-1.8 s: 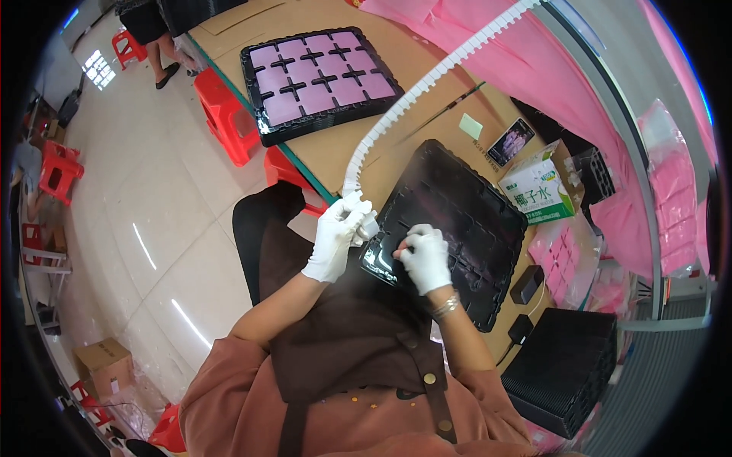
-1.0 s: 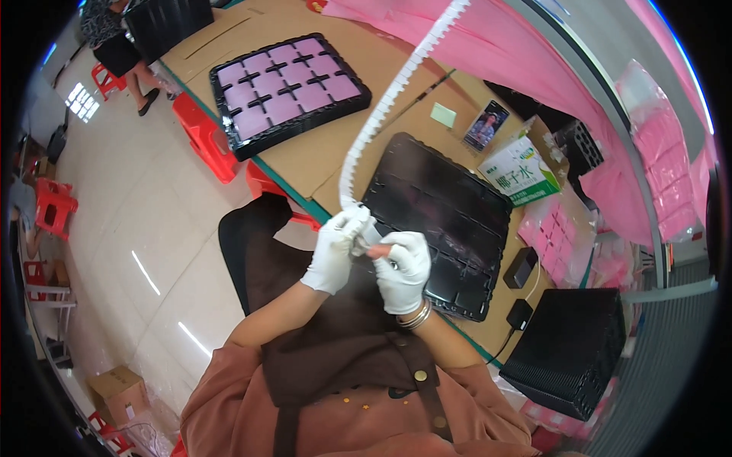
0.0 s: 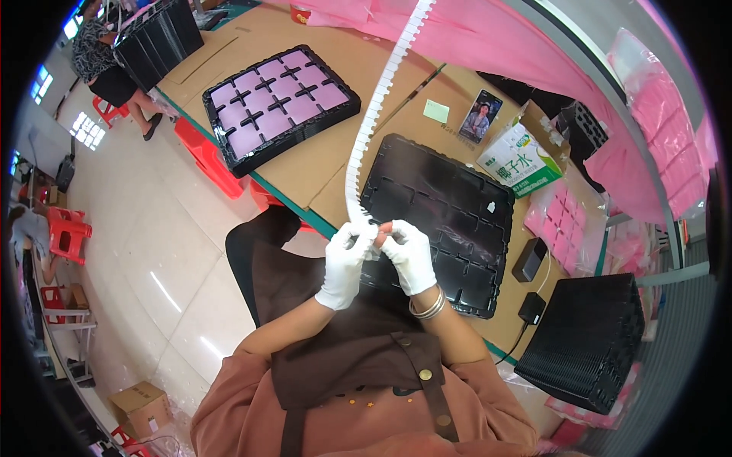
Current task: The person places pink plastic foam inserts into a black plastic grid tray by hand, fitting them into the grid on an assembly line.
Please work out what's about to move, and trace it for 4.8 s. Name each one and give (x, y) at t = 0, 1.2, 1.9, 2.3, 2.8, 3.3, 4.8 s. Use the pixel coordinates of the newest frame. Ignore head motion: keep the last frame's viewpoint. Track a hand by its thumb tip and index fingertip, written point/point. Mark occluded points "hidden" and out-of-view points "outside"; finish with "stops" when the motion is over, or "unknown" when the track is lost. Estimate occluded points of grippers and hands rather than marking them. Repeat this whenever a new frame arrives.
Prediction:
long white strip of adhesive tabs: (375, 105) (367, 129) (368, 133) (371, 132) (380, 112) (377, 115) (374, 120)
left hand: (369, 228)/(374, 230) (361, 236)/(362, 238) (357, 236)/(359, 238) (358, 235)/(360, 238) (361, 239)/(362, 244) (364, 245)/(366, 244) (367, 243)/(370, 245)
right hand: (377, 239)/(378, 233) (479, 297)/(476, 286) (478, 287)/(475, 288) (480, 295)/(480, 295) (495, 206)/(493, 205) (498, 212)/(496, 210) (499, 211)/(499, 211)

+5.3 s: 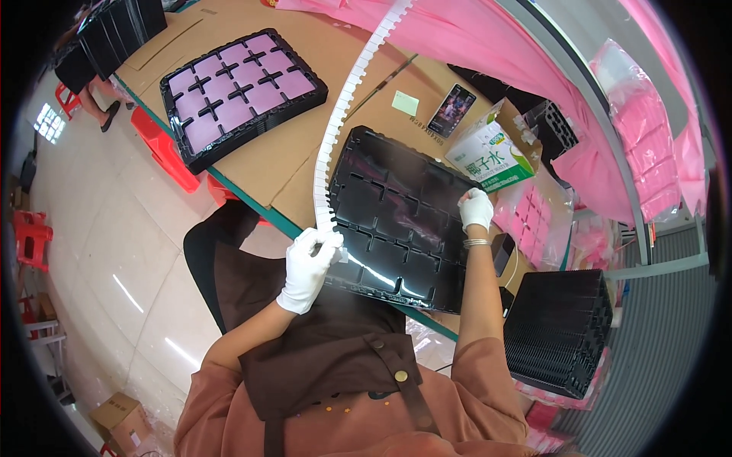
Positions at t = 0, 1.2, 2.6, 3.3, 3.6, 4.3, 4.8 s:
long white strip of adhesive tabs: (339, 114) (343, 111) (325, 119) (339, 72) (348, 68) (368, 71) (368, 71)
pink foam grid insert: (527, 221) (527, 221) (527, 221) (527, 221) (527, 221) (524, 217) (550, 211)
left hand: (337, 241)/(336, 245) (339, 246)/(338, 246) (293, 236)/(299, 236) (284, 230)/(283, 237) (288, 235)/(284, 236) (221, 172)/(216, 158) (504, 210)/(503, 188)
right hand: (467, 200)/(465, 202) (469, 202)/(466, 201) (353, 255)/(351, 255) (527, 135)/(522, 141) (544, 154)/(542, 155) (506, 194)/(504, 196) (561, 208)/(556, 209)

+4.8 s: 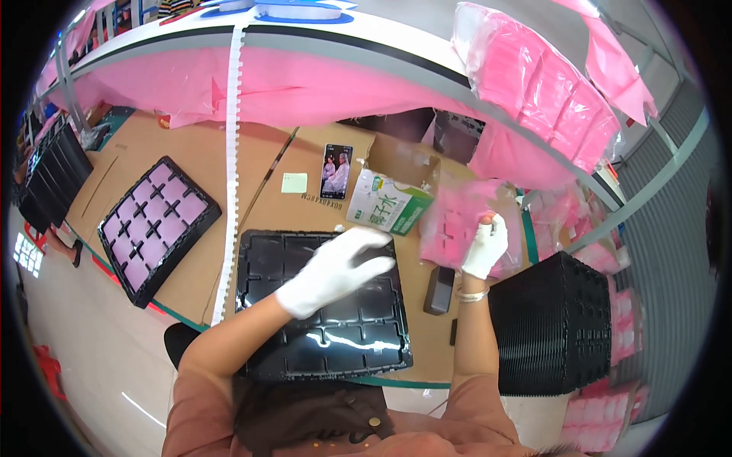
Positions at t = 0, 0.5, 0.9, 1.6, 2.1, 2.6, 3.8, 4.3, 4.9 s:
pink foam grid insert: (463, 228) (327, 274) (273, 271) (292, 291) (269, 307) (263, 318) (318, 303) (314, 307) (311, 306)
left hand: (384, 264)/(380, 240) (268, 226)/(280, 229) (222, 233)/(234, 232) (253, 280)/(258, 282) (225, 264)/(242, 267) (208, 274)/(223, 272) (267, 289)/(250, 268) (298, 269)/(279, 241) (286, 373)/(275, 341)
right hand: (482, 215)/(479, 218) (426, 253)/(395, 258) (367, 248)/(353, 239) (399, 272)/(373, 285) (337, 268)/(294, 285) (374, 276)/(343, 256) (393, 279)/(397, 259) (375, 235)/(371, 232) (394, 324)/(392, 323)

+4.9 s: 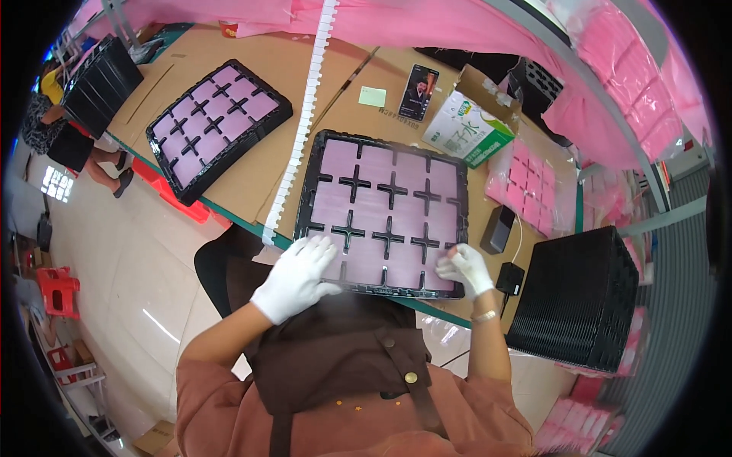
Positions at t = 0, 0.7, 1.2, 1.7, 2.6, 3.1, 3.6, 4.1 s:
long white strip of adhesive tabs: (305, 120) (305, 120) (305, 120) (325, 86) (239, 112) (272, 110) (270, 96) (254, 106)
black plastic grid tray: (383, 214) (312, 169) (210, 128) (220, 124) (214, 124) stops
pink foam grid insert: (383, 215) (323, 166) (214, 126) (223, 123) (212, 122) stops
small white adhesive tab: hidden hidden hidden hidden hidden (320, 204) (347, 160) (336, 161)
left hand: (339, 285)/(334, 248) (231, 235)/(216, 219) (174, 175)/(165, 180) (184, 174)/(176, 182) (239, 191)/(255, 183) (275, 211)/(283, 217) (264, 213)/(270, 215) (282, 220)/(289, 218)
right hand: (452, 253)/(449, 252) (478, 241)/(477, 226) (371, 228)/(369, 222) (319, 115)/(321, 109) (294, 241)/(295, 239) (328, 203)/(330, 200) (353, 156)/(355, 151) (297, 230)/(299, 226)

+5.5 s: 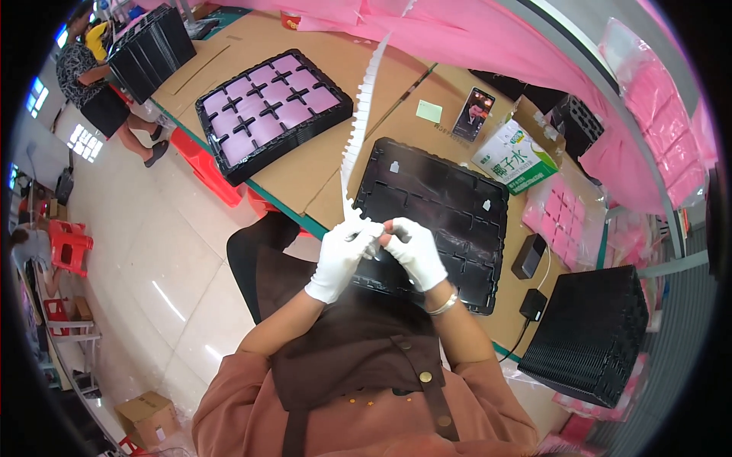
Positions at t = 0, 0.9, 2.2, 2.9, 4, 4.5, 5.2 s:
long white strip of adhesive tabs: (361, 114) (359, 121) (365, 136) (356, 133) (355, 141) (364, 126) (375, 118)
left hand: (373, 230)/(379, 230) (330, 215)/(339, 220) (358, 232)/(363, 237) (352, 235)/(357, 238) (352, 235)/(355, 237) (355, 241)/(357, 240) (359, 248)/(359, 247)
right hand: (384, 237)/(390, 230) (380, 256)/(385, 245) (474, 282)/(480, 274) (474, 284)/(476, 279) (478, 287)/(478, 284) (495, 209)/(493, 206) (491, 209)/(489, 205)

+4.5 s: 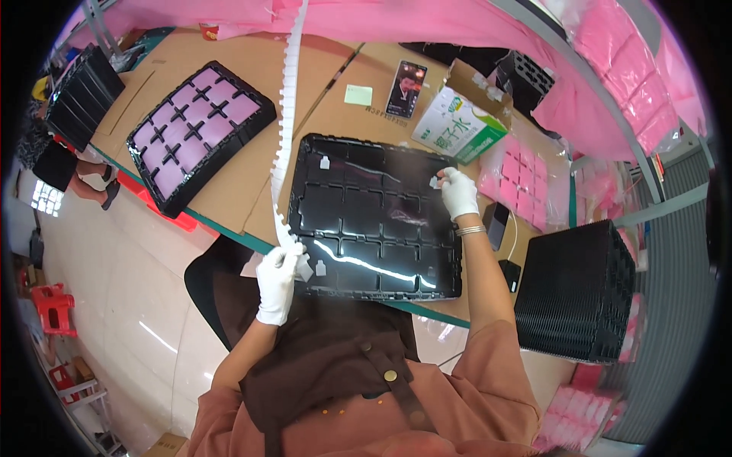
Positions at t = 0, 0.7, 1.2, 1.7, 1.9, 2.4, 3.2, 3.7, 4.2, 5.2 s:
long white strip of adhesive tabs: (287, 126) (295, 114) (295, 116) (296, 103) (300, 102) (293, 126) (289, 127) (270, 79) (290, 74) (290, 74)
small white adhesive tab: (435, 182) (434, 184) (388, 168) hidden hidden hidden hidden hidden hidden hidden
left hand: (297, 250)/(300, 248) (304, 257)/(304, 255) (305, 257)/(305, 252) (310, 256)/(310, 258) (310, 257)/(310, 258) (295, 244)/(305, 245) (290, 243)/(302, 243) (250, 230)/(258, 233) (203, 231)/(187, 219) (469, 141)/(457, 133)
right hand: (445, 183)/(442, 181) (441, 183)/(438, 180) (402, 167)/(397, 166) (339, 164)/(337, 164) (339, 162)/(338, 161) (339, 254)/(333, 251) (401, 199)/(396, 201) (513, 101)/(513, 101) (494, 162)/(495, 163) (556, 183)/(547, 172)

